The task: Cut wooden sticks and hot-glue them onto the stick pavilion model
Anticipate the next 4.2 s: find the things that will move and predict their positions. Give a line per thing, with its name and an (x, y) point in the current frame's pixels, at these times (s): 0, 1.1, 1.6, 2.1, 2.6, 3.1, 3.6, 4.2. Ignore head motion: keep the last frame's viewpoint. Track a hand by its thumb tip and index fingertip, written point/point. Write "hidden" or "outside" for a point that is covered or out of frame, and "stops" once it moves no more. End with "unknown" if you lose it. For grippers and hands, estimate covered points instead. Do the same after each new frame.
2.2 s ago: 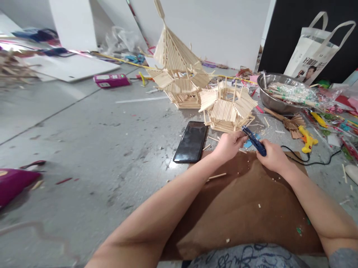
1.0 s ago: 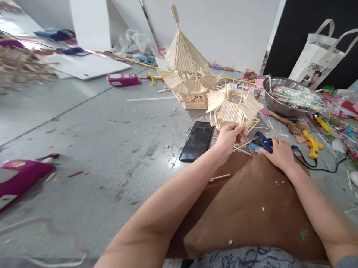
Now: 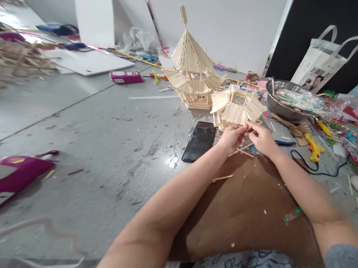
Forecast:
yellow hot glue gun: (315, 148) (315, 148) (314, 145) (318, 141) (317, 124) (280, 125) (274, 123) (273, 124)
left hand: (248, 126)/(247, 130) (247, 124)/(246, 130) (250, 130)/(244, 134) (249, 130)/(246, 134) (250, 130)/(247, 136) (251, 134)/(248, 140) stops
right hand: (250, 134)/(242, 122) (249, 135)/(242, 121) (306, 141)/(309, 143) (319, 141)/(325, 145) (315, 128)/(307, 124) (274, 130)/(274, 131) (266, 130)/(273, 137) (266, 131)/(274, 139)

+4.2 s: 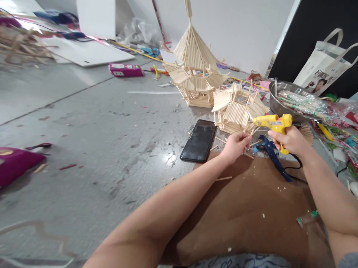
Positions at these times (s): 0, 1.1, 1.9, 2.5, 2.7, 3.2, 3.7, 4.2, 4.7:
yellow hot glue gun: (277, 127) (291, 133) (288, 134) (288, 134) (289, 135) (289, 134) (282, 131) (278, 130) (275, 129)
short wooden stick piece: (252, 132) (252, 130) (252, 131) (253, 131) (252, 130) (250, 126) stops
left hand: (253, 137)/(250, 143) (254, 134)/(252, 139) (253, 135)/(253, 139) (254, 134)/(252, 139) (254, 132)/(252, 137) (251, 127)/(248, 133) stops
right hand: (268, 133)/(276, 142) (283, 139)/(282, 141) (279, 142)/(282, 145) (278, 142)/(282, 145) (279, 142)/(284, 147) (278, 141)/(283, 148) (272, 137)/(276, 143) (268, 137)/(271, 142) (266, 136)/(269, 140)

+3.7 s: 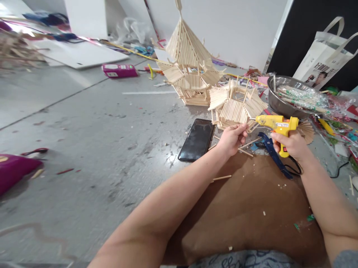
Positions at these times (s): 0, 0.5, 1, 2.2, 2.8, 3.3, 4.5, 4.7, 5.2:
yellow hot glue gun: (280, 128) (276, 127) (274, 126) (272, 125) (294, 127) hidden (313, 140) (315, 146) (315, 146)
short wooden stick piece: (247, 123) (247, 122) (247, 122) (247, 122) (248, 130) (261, 145) hidden hidden hidden
left hand: (247, 124)/(247, 129) (247, 122)/(246, 129) (248, 123)/(244, 129) (247, 123)/(244, 128) (250, 133)/(249, 132) (261, 150)/(260, 150) (257, 172)/(252, 176) (257, 173)/(248, 180) (256, 175)/(253, 178)
right hand: (270, 135)/(276, 140) (266, 134)/(270, 139) (265, 133)/(268, 137) (264, 131)/(266, 136) (285, 131)/(283, 133) unknown

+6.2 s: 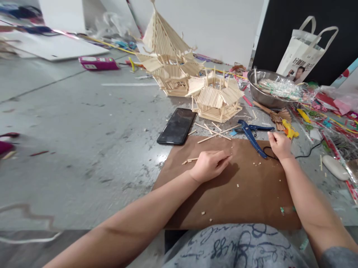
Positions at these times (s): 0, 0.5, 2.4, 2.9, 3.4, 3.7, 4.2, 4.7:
long wooden stick: (219, 134) (219, 134) (219, 134) (219, 134) (226, 134) (231, 134) (238, 134) (234, 137)
left hand: (230, 158)/(229, 159) (205, 127)/(208, 132) (299, 143)/(315, 153) (263, 166)/(262, 167) (222, 137)/(222, 138) (227, 133)/(225, 134) (237, 136)/(239, 139) (223, 130)/(220, 132)
right hand: (269, 133)/(272, 142) (216, 194)/(205, 184) outside/(280, 0) (243, 108)/(243, 110) (252, 134)/(250, 136) (252, 135)/(251, 136) (246, 138)/(243, 133) (246, 138)/(246, 140)

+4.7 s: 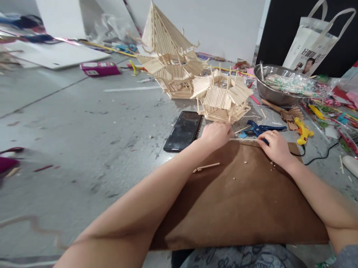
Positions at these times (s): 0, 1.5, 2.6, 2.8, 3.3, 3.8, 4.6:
long wooden stick: (245, 139) (253, 121) (227, 138) (226, 137) (225, 136) (223, 138) (221, 136)
left hand: (233, 132)/(229, 135) (244, 131)/(244, 137) (231, 121)/(235, 124) (231, 119)/(234, 124) (231, 118)/(232, 126) (230, 116)/(233, 122) (232, 110)/(233, 120)
right hand: (258, 140)/(258, 142) (275, 124)/(277, 118) (244, 120)/(242, 124) (235, 112)/(233, 119) (229, 111)/(228, 115) (230, 112)/(228, 116) (250, 127)/(249, 130)

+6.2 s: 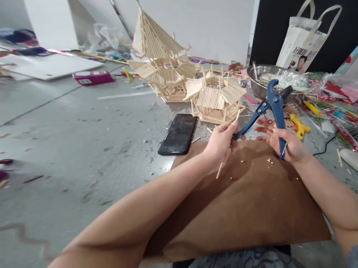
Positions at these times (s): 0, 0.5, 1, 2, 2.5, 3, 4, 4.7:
blue pipe cutter: (272, 110) (273, 121) (281, 114) (255, 136) stops
long wooden stick: (229, 143) (239, 150) (231, 130) (236, 133) stops
left hand: (240, 121)/(235, 133) (254, 130)/(248, 146) (241, 122)/(232, 137) (247, 129)/(241, 140) (245, 130)/(242, 140) (245, 131)/(241, 141) (242, 131)/(241, 137) (245, 130)/(245, 139)
right hand: (275, 129)/(269, 125) (280, 133)/(262, 126) (274, 133)/(269, 122) (258, 153)/(254, 129) (260, 152)/(253, 132) (260, 151)/(254, 133) (258, 150)/(255, 139) (259, 152)/(255, 137)

